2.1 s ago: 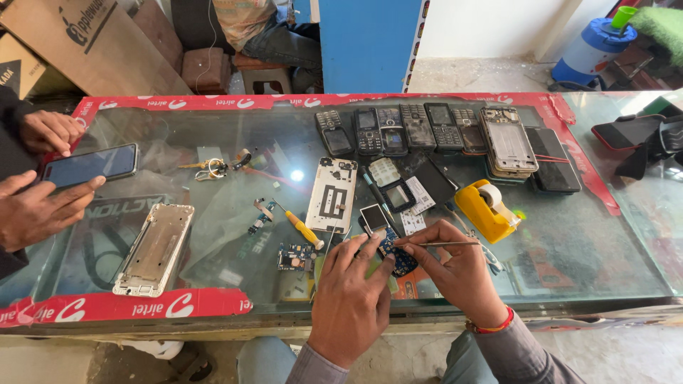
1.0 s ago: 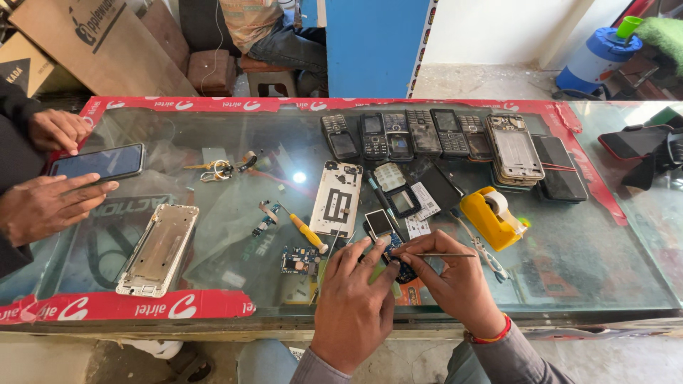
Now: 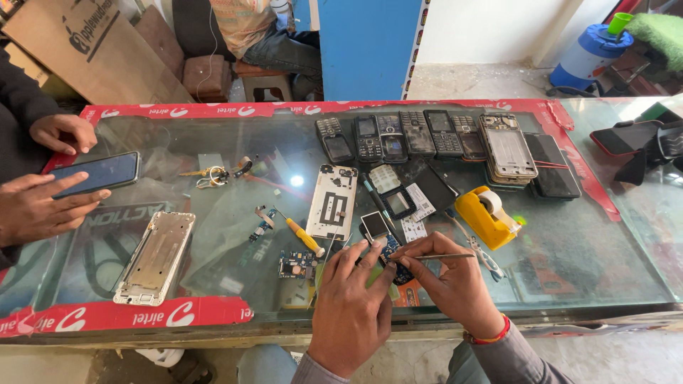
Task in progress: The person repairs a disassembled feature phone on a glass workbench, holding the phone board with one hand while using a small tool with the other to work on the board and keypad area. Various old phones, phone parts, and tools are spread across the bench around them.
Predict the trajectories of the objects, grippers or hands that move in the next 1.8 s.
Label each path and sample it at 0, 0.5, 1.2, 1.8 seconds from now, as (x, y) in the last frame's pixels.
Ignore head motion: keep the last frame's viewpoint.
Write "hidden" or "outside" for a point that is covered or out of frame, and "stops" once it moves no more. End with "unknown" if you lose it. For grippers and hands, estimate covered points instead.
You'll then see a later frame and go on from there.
thin metal tweezers: (437, 256) (444, 255) (446, 267) (448, 268)

